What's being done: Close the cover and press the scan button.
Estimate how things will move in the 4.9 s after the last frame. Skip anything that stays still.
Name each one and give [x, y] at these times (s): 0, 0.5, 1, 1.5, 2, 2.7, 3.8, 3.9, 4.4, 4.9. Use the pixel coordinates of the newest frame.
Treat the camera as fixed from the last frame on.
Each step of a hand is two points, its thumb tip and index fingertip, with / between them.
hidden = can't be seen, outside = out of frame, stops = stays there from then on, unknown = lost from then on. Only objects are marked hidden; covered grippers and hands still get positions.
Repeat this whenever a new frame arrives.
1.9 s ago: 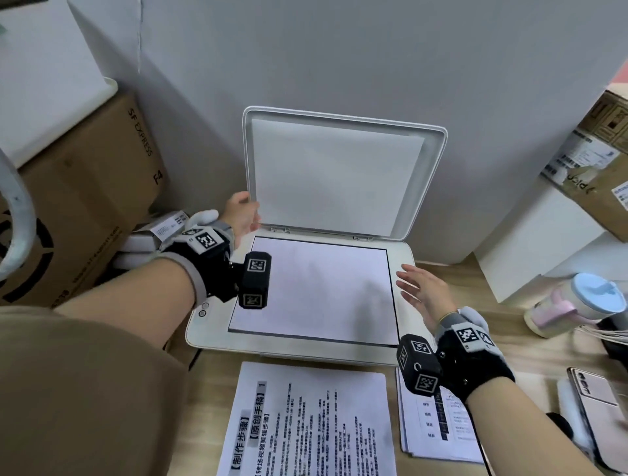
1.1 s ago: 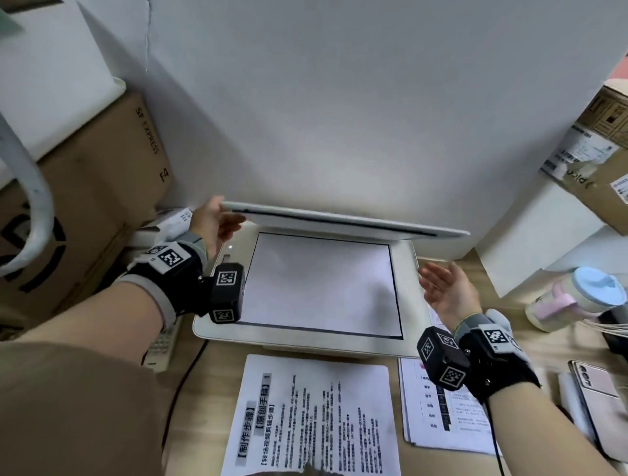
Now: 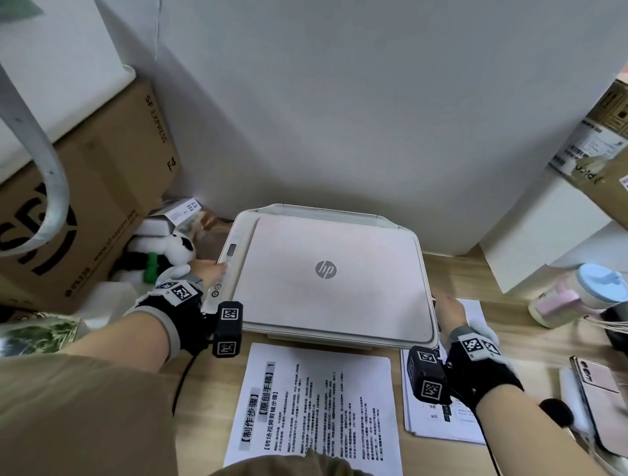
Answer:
white HP scanner lid: [329, 272] [329, 272] [329, 272] [329, 272] [329, 272] [329, 272] [329, 272] [329, 272] [328, 272] [329, 259]
left hand: [227, 264]/[226, 272] [218, 267]/[216, 266] [213, 286]/[214, 280] [209, 285]/[211, 277] [205, 286]/[210, 277] [203, 286]/[209, 278] [210, 285]/[208, 276] [209, 272]/[207, 261] [234, 275]/[238, 276] [238, 254]/[233, 252]
right hand: [434, 295]/[429, 299] [431, 297]/[428, 302] [437, 318]/[429, 308] [437, 321]/[431, 309] [436, 322]/[430, 309] [436, 321]/[431, 309] [431, 320]/[425, 307] [429, 320]/[424, 308] [427, 317]/[424, 307] [451, 303]/[442, 295]

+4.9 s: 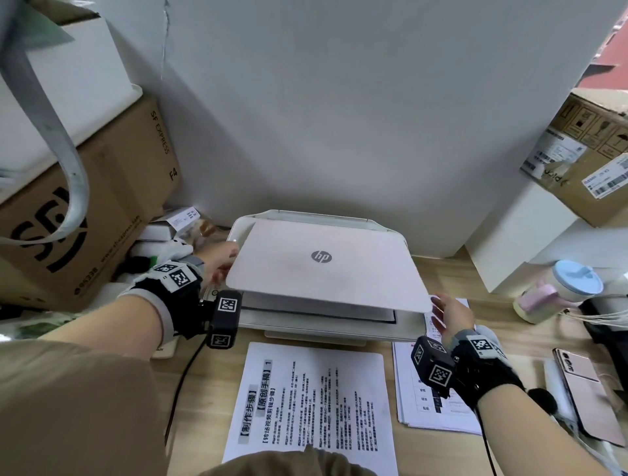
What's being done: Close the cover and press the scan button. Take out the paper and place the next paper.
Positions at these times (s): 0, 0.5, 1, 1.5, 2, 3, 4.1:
white HP scanner lid: [323, 258] [338, 190] [337, 172] stops
paper sheet with columns of numbers: hidden [320, 274] [320, 274] [321, 275] [325, 272] [334, 238] [365, 284]
left hand: [237, 254]/[233, 251] [239, 172]/[251, 171] [271, 159]/[271, 154] [258, 232]/[259, 234] [254, 248]/[257, 252] [259, 233]/[278, 237] [280, 272]/[286, 275]
right hand: [438, 297]/[429, 291] [411, 276]/[404, 270] [375, 278]/[385, 267] [372, 285]/[380, 272] [391, 279]/[387, 270] [419, 255]/[418, 252] [416, 321]/[420, 328]

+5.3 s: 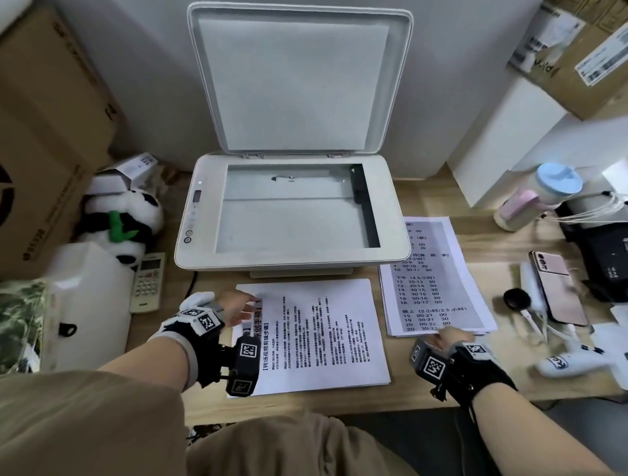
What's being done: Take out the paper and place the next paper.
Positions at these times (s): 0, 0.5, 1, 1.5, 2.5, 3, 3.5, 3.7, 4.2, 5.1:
paper sheet with Chinese text and bold headings: [309, 334] [309, 334] [309, 334] [308, 333] [337, 313] [324, 209] [303, 177] [298, 203] [296, 205] [293, 200]
left hand: [254, 299]/[256, 304] [236, 306]/[236, 307] [233, 316]/[233, 317] [243, 317]/[229, 327] [265, 303]/[255, 303] [241, 174]/[242, 180] [231, 192]/[230, 189] [227, 223]/[230, 213] [233, 221]/[230, 212] [252, 227]/[244, 204]
right hand: [429, 330]/[436, 333] [405, 311]/[402, 311] [361, 309]/[371, 314] [369, 303]/[380, 313] [403, 289]/[399, 285] [407, 189]/[405, 183] [378, 195]/[373, 186] [371, 221]/[367, 208] [361, 217]/[364, 205] [349, 227]/[354, 205]

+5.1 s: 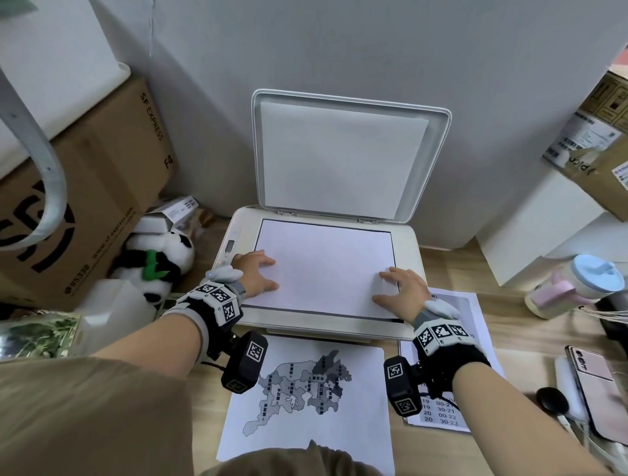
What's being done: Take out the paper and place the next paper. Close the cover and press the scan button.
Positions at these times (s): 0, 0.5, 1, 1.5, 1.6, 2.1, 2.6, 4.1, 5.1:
white HP scanner lid: [344, 157] [344, 157] [342, 160] [331, 230] [328, 243] [326, 266] stops
left hand: [277, 283]/[272, 259] [264, 186]/[258, 181] [251, 148]/[258, 150] [230, 208]/[238, 213] [240, 231]/[242, 234] [241, 272]/[237, 272] [212, 262]/[214, 261] [200, 288]/[208, 280] [198, 298]/[202, 284]
right hand: [373, 296]/[380, 273] [417, 256]/[414, 249] [424, 256]/[416, 250] [455, 252]/[433, 256] [443, 257]/[431, 265] [422, 296]/[422, 292] [433, 297]/[422, 301] [430, 313]/[425, 307] [437, 318]/[427, 309]

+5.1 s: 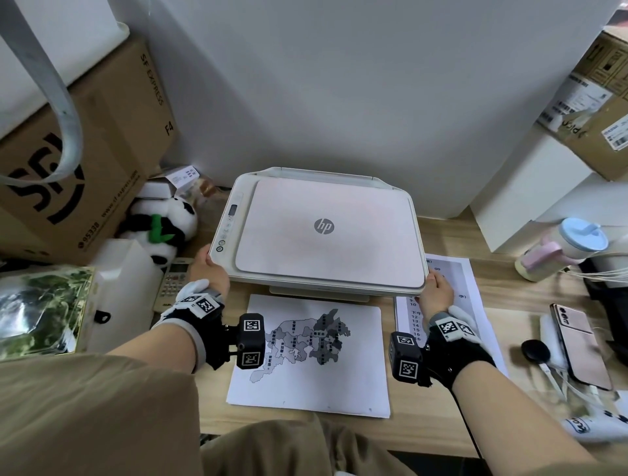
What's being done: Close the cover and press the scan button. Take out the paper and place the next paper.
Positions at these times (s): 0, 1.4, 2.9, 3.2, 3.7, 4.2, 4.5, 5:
white HP scanner lid: [327, 229] [327, 229] [344, 154] [345, 128] [344, 117] stops
paper sheet with Chinese text and bold headings: [334, 207] [334, 207] [334, 207] [334, 207] [334, 207] [326, 192] [333, 203] [355, 176]
left hand: [204, 257]/[207, 245] [208, 260]/[207, 245] [234, 138]/[242, 136] [257, 104]/[265, 97] [260, 137]/[266, 136] [261, 196]/[263, 201] [263, 202]/[262, 207] [272, 196]/[273, 190]
right hand: [431, 277]/[422, 269] [428, 277]/[421, 268] [417, 228]/[409, 225] [396, 233]/[396, 227] [380, 231]/[391, 218] [377, 237]/[383, 229] [388, 234]/[390, 230] [416, 208]/[415, 199]

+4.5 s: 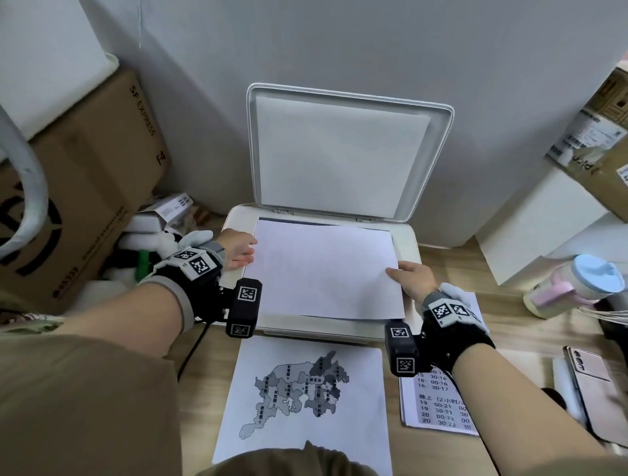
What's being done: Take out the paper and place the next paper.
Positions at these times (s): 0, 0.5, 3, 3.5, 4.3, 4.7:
paper sheet with Chinese text and bold headings: [326, 270] [347, 231] [453, 361] stops
left hand: [256, 239]/[255, 243] [264, 236]/[265, 230] [251, 358]/[254, 364] [239, 361]/[237, 363] [238, 371]/[235, 372] [248, 368]/[239, 376]
right hand: [388, 273]/[390, 268] [418, 249]/[417, 241] [442, 427]/[450, 441] [433, 395]/[433, 402] [379, 386]/[385, 385] [378, 377]/[388, 388]

